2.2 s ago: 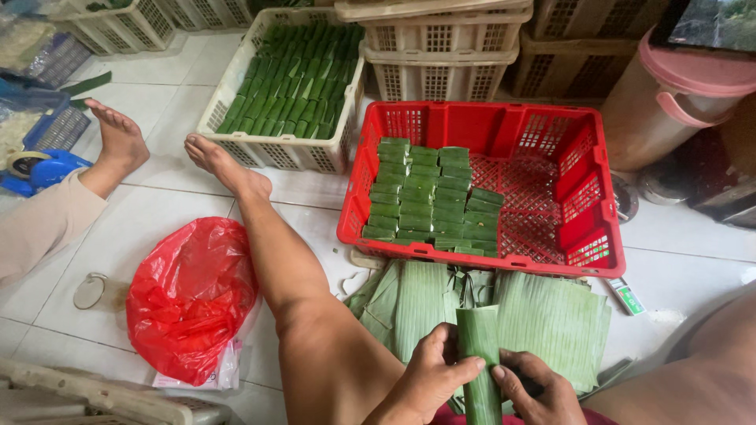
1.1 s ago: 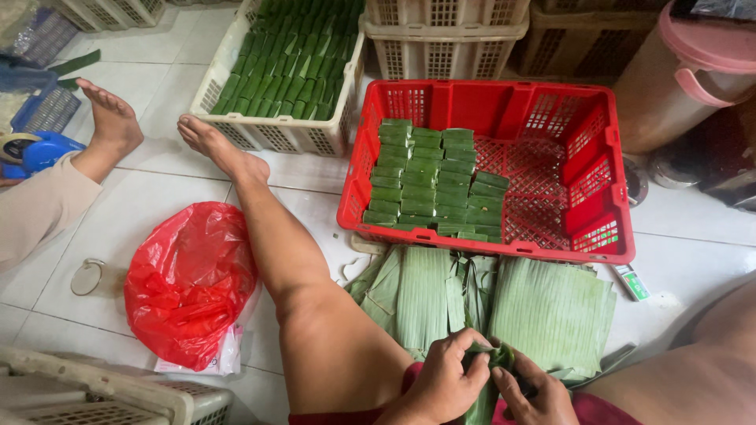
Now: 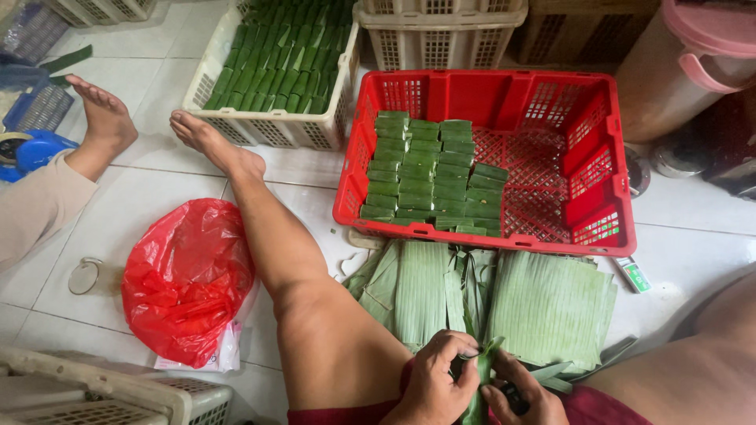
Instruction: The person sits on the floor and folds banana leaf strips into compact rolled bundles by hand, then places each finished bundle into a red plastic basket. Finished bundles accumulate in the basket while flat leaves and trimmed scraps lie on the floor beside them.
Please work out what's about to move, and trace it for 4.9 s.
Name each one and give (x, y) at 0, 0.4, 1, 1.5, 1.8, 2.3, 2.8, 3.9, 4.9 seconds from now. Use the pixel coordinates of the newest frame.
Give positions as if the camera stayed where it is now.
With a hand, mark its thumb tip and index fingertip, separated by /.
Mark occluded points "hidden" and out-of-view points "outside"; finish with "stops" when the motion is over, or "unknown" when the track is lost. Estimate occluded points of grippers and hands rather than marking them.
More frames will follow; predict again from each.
banana leaf parcel: (477, 387) (476, 400) (461, 400) (466, 408) (467, 403) (465, 386) (469, 404) (471, 357) (495, 386)
teal and black stapler: hidden hidden hidden hidden hidden hidden (509, 395) (550, 361) (544, 376)
left hand: (473, 360)/(469, 352) (472, 365)/(467, 358) (450, 375)/(455, 373) (467, 383)/(458, 371) (470, 370)/(462, 371) (470, 333)/(483, 352) (487, 368)/(481, 370) (438, 308)/(485, 319) (485, 358)/(493, 351)
right hand: (489, 390)/(503, 355) (479, 388)/(484, 362) (480, 392)/(476, 376) (480, 389)/(480, 378) (482, 374)/(482, 365) (510, 363)/(504, 354) (492, 413)/(502, 358) (524, 363)/(524, 333) (516, 366)/(520, 364)

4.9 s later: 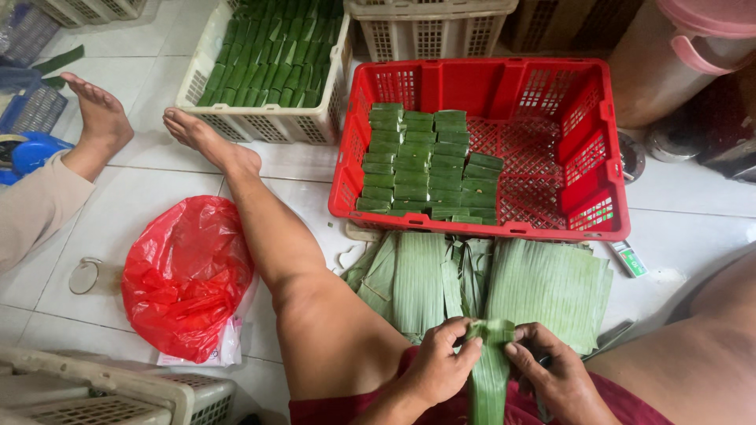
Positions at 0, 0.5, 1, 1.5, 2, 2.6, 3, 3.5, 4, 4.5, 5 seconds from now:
banana leaf parcel: (489, 368) (473, 393) (470, 388) (473, 391) (457, 382) (449, 397) (447, 405) (440, 404) (411, 316) (411, 322) (403, 323)
teal and black stapler: (537, 358) (517, 388) (515, 379) hidden hidden (489, 385) (487, 387) (478, 380) (507, 276) (490, 273) (490, 273)
left hand: (478, 341)/(486, 334) (456, 365)/(468, 356) (472, 391)/(454, 356) (467, 362)/(461, 359) (451, 336)/(462, 346) (461, 359)/(457, 360) (461, 363)/(459, 361) (457, 366)/(454, 367) (393, 296)/(412, 295) (392, 303)/(408, 290) (399, 302)/(404, 300)
right hand: (510, 349)/(514, 347) (489, 380)/(491, 358) (485, 378)/(482, 368) (482, 364)/(482, 360) (490, 361)/(488, 349) (468, 406)/(470, 353) (469, 409)/(475, 353) (466, 396)/(471, 371) (509, 301)/(527, 276) (484, 376)/(494, 352) (479, 374)/(481, 359)

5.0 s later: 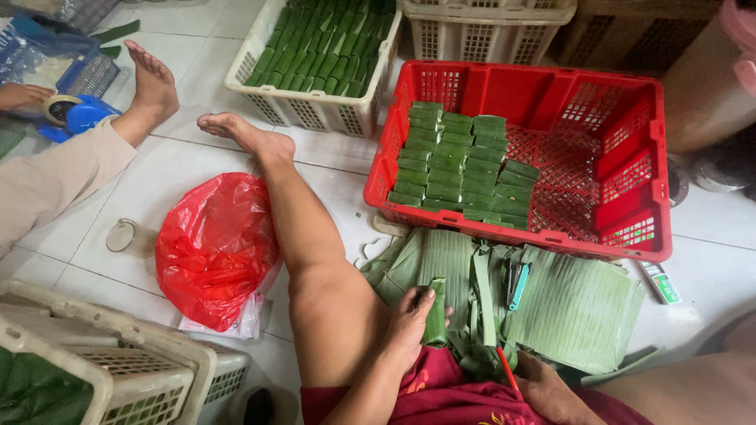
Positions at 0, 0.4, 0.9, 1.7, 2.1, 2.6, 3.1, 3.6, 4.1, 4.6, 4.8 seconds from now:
banana leaf parcel: (433, 313) (448, 342) (451, 348) hidden hidden hidden hidden hidden hidden hidden hidden
red-handled scissors: (504, 361) (495, 352) (496, 352) (488, 338) (485, 346) stops
banana leaf piece (inner wrap): (446, 266) (446, 266) (446, 266) (446, 266) (451, 275) (464, 276) (456, 274) (455, 274) (457, 247) (455, 247) (449, 250)
small leaf-wrapped roll: (522, 170) (522, 170) (522, 170) (522, 170) (522, 170) (522, 170) (522, 170) (522, 170) (516, 164) (515, 160) (495, 186)
narrow green leaf offcut: hidden (529, 350) (543, 346) (519, 324) (496, 335) stops
left hand: (432, 292)/(437, 291) (457, 312)/(463, 316) (464, 320)/(469, 324) (437, 260)/(419, 256) (446, 260)/(429, 247) (448, 265)/(452, 262) (448, 256)/(441, 273) (452, 260)/(446, 268) (451, 248)/(455, 246) (451, 245)/(455, 243) (445, 242)/(455, 238)
right hand: (503, 375)/(505, 361) (500, 385)/(513, 354) (505, 370)/(521, 358) (500, 367)/(502, 344) (507, 370)/(506, 351) (483, 294)/(492, 270) (467, 274)/(475, 269) (478, 262)/(478, 262) (510, 136)/(507, 124) (497, 144)/(506, 131) (477, 170)/(482, 156)

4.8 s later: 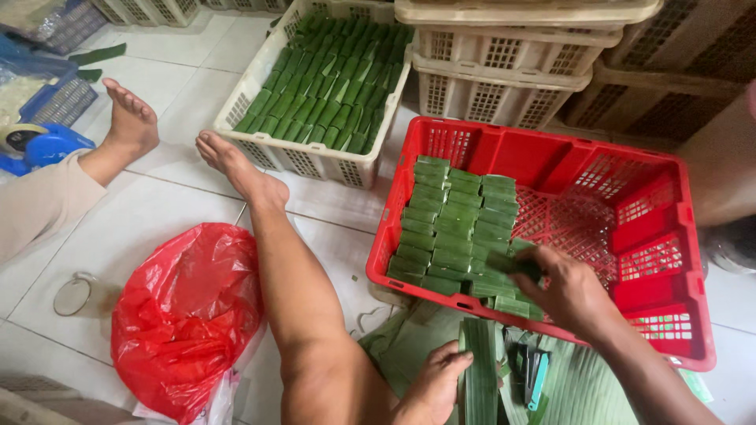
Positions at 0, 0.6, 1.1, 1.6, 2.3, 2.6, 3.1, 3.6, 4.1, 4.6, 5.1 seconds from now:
banana leaf piece (inner wrap): (478, 371) (486, 415) (497, 404) (510, 414) outside (579, 391) outside outside outside hidden hidden
small leaf-wrapped roll: (514, 264) (481, 392) (490, 403) hidden hidden hidden hidden hidden hidden hidden hidden
banana leaf sheet (outer wrap): hidden hidden hidden hidden hidden hidden (553, 352) (559, 357) outside outside outside
left hand: (471, 355)/(482, 350) (478, 392)/(488, 381) (495, 407)/(503, 394) (482, 401)/(500, 394) outside (545, 390)/(535, 384) (579, 384)/(565, 348) (590, 384)/(576, 383) (583, 416)/(579, 392) outside outside
right hand: (517, 281)/(523, 263) outside/(504, 418) outside/(524, 409) outside/(531, 411) outside (585, 405)/(596, 390) outside outside outside outside outside

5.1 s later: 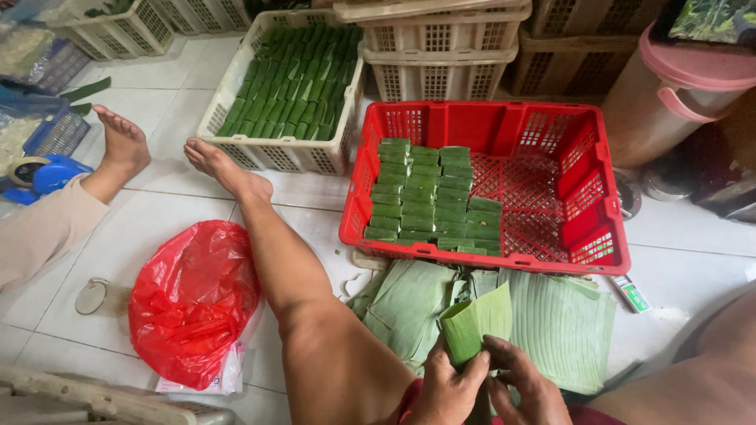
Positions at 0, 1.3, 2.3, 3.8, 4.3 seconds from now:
banana leaf sheet (outer wrap): (475, 331) (473, 377) (474, 396) (454, 387) (417, 374)
left hand: (484, 358)/(474, 330) (468, 356)/(468, 343) (460, 359)/(459, 351) (435, 339)/(461, 360) (401, 320)/(428, 335)
right hand: (489, 380)/(489, 340) (483, 356)/(474, 345) (487, 378)/(489, 356) (478, 338)/(471, 338) (455, 320)/(473, 296)

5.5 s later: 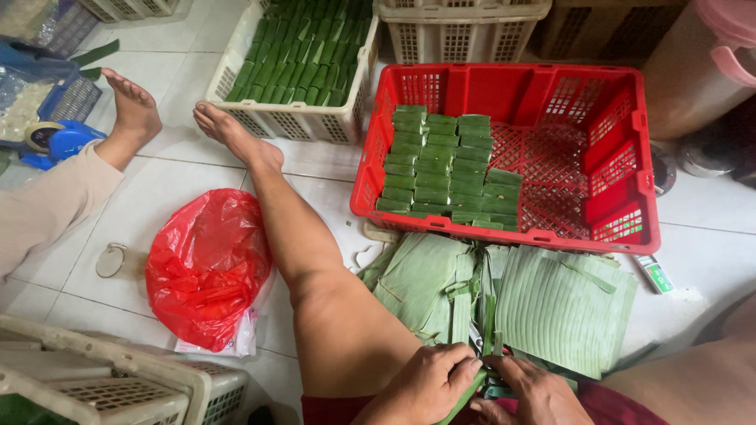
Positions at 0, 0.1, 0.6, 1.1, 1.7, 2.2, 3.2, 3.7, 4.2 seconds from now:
teal and black stapler: (496, 378) (492, 381) (484, 354) (536, 375) (548, 379) (547, 385) (533, 411) (539, 409) (536, 389)
banana leaf sheet (outer wrap): (463, 396) (462, 398) (448, 397) (482, 327) (497, 380) (496, 384) (498, 415) (497, 410) (498, 405)
left hand: (478, 365)/(469, 365) (475, 369)/(467, 368) (464, 353)/(466, 364) (464, 342)/(477, 309) (497, 391)/(492, 331) (494, 389)/(484, 332) (485, 390)/(489, 380) (498, 412)/(488, 377) (493, 377)/(493, 375)
right hand: (480, 405)/(485, 348) (481, 406)/(484, 356) (490, 383)/(486, 344) (514, 377)/(517, 341) (527, 379)/(523, 342) (526, 383)/(523, 362) (507, 407)/(511, 384) (515, 402)/(512, 394) (515, 382)/(515, 378)

